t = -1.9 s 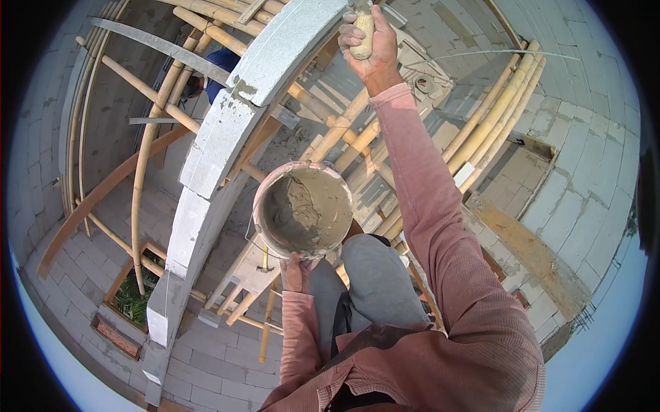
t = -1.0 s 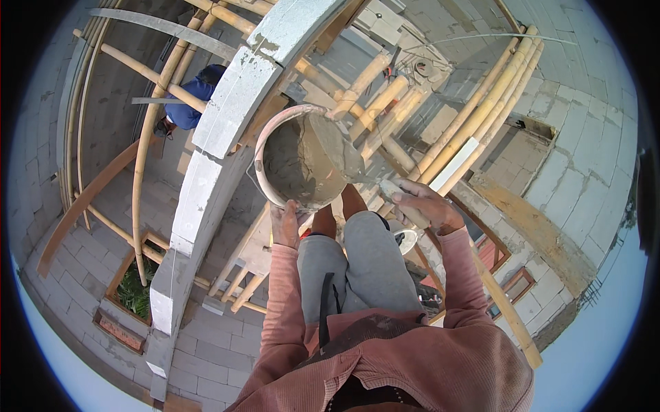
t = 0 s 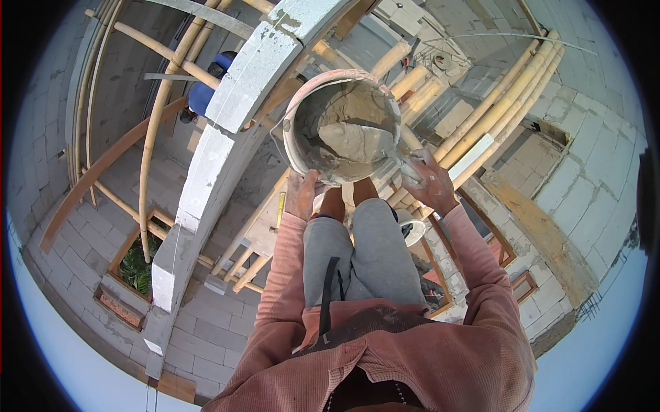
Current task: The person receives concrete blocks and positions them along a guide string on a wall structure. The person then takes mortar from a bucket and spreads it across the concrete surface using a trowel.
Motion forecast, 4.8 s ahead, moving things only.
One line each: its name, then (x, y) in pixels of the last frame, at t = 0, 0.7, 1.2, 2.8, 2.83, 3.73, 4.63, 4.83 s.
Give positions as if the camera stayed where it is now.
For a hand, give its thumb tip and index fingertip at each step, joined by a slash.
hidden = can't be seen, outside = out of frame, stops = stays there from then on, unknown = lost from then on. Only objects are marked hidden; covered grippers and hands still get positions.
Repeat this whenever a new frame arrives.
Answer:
pinkish mortar bucket: (341, 128) (332, 109) (324, 148) (324, 176) (324, 177) (320, 167) (327, 148) (323, 140)
wooden-handled trowel: (384, 150) (391, 49) outside outside outside (374, 1) (350, 164) (356, 170)
left hand: (312, 170)/(310, 160) (313, 154)/(315, 145) (309, 196)/(306, 182) (311, 221)/(309, 209) (311, 220)/(310, 210) (307, 211)/(308, 203) (304, 191)/(300, 179) (297, 188)/(298, 180)
right hand: (405, 182)/(407, 161) (398, 86)/(406, 73) outside outside outside (383, 22)/(392, 14) (369, 182)/(364, 167) (381, 189)/(377, 168)

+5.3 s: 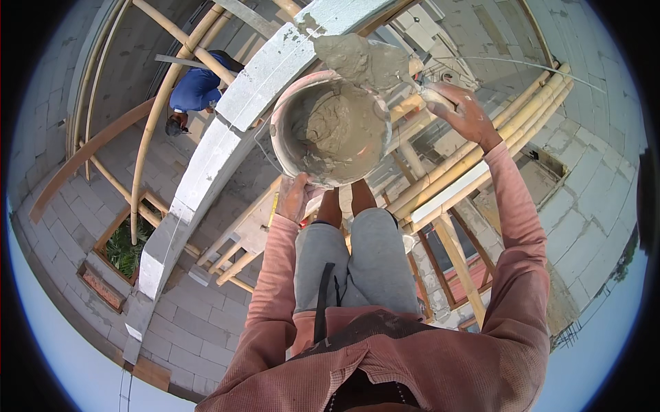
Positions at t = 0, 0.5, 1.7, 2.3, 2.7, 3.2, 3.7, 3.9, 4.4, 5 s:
pinkish mortar bucket: (331, 129) (315, 161) (314, 172) (313, 170) (311, 162) (315, 166) (313, 160) (305, 161) (291, 184) (288, 188)
wooden-handled trowel: (397, 74) outside (408, 12) (448, 9) (369, 88) (347, 180) (350, 167) (330, 102) (321, 87) (365, 38)
left hand: (305, 174)/(310, 172) (297, 204)/(299, 197) (297, 213)/(298, 205) (295, 211)/(294, 201) (298, 204)/(298, 197) (301, 210)/(284, 187) (292, 206)/(293, 195) (290, 207)/(292, 198) (281, 226)/(287, 222) (277, 229)/(281, 221)
right hand: (426, 107)/(427, 86) (453, 13)/outside (419, 19)/(409, 26) (438, 14)/(441, 22) (400, 104)/(392, 106) (367, 191)/(365, 178) (377, 184)/(375, 169) (370, 121)/(365, 100) (350, 122)/(347, 100) (370, 57)/(375, 58)

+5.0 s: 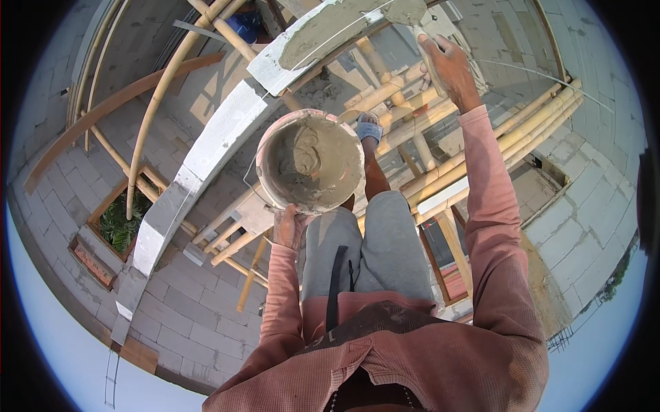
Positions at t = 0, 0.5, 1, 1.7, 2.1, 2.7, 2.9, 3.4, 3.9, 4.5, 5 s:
pinkish mortar bucket: (309, 162) (309, 166) (308, 167) (317, 163) (332, 160) (328, 164) (325, 169) (311, 177) (295, 185) (345, 141) (352, 124)
wooden-handled trowel: (415, 23) (303, 92) (377, 32) outside (496, 0) (432, 6) (392, 48) (354, 52) (344, 144) (358, 176) (405, 117)
left hand: (294, 204)/(297, 196) (295, 205)/(299, 198) (293, 209)/(298, 203) (298, 201)/(296, 191) (315, 201)/(313, 189) (309, 205)/(308, 195) (302, 208)/(308, 209) (297, 215)/(301, 211) (286, 222)/(286, 216) (326, 181)/(318, 163) (328, 165)/(330, 160)
right hand: (419, 40)/(418, 44) (318, 111)/(314, 112) (395, 54)/(397, 47) outside (505, 4)/(490, 7) (417, 27)/(423, 17) (388, 80)/(386, 67) (350, 90)/(347, 76) (361, 163)/(356, 148) (367, 191)/(370, 185) (421, 148)/(405, 136)

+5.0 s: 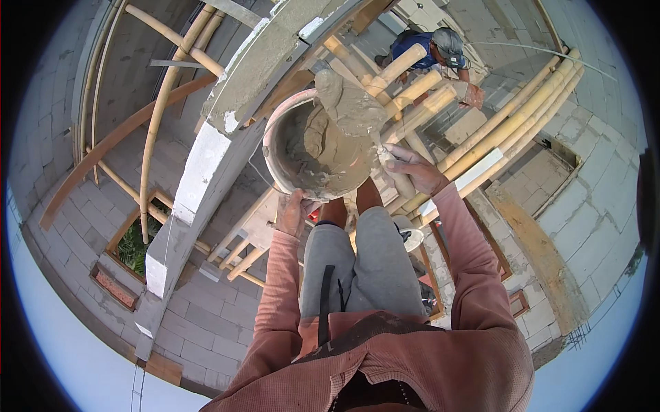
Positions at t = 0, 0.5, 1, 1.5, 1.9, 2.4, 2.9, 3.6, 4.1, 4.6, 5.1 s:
pinkish mortar bucket: (321, 144) (303, 179) (307, 175) (322, 165) (344, 137) (358, 129) (342, 124) (316, 165) (322, 153) (317, 163) (297, 196)
wooden-handled trowel: (369, 130) (350, 84) outside (407, 71) (387, 146) (372, 165) (451, 31) outside outside (405, 79) (319, 202)
left hand: (300, 190)/(302, 184) (290, 220)/(291, 214) (291, 215)/(293, 209) (308, 208)/(307, 199) (326, 179)/(320, 168) (334, 167)/(330, 156) (316, 166)/(315, 156) (305, 203)/(301, 190) (304, 197)/(304, 190) (304, 203)/(311, 201) (303, 233)/(306, 230)
right hand: (388, 163)/(374, 149) (351, 116)/(355, 97) outside (400, 99)/(409, 85) (394, 167)/(398, 152) (381, 179)/(385, 178) (451, 51)/(435, 43) outside outside (400, 105)/(408, 92) (343, 213)/(342, 195)

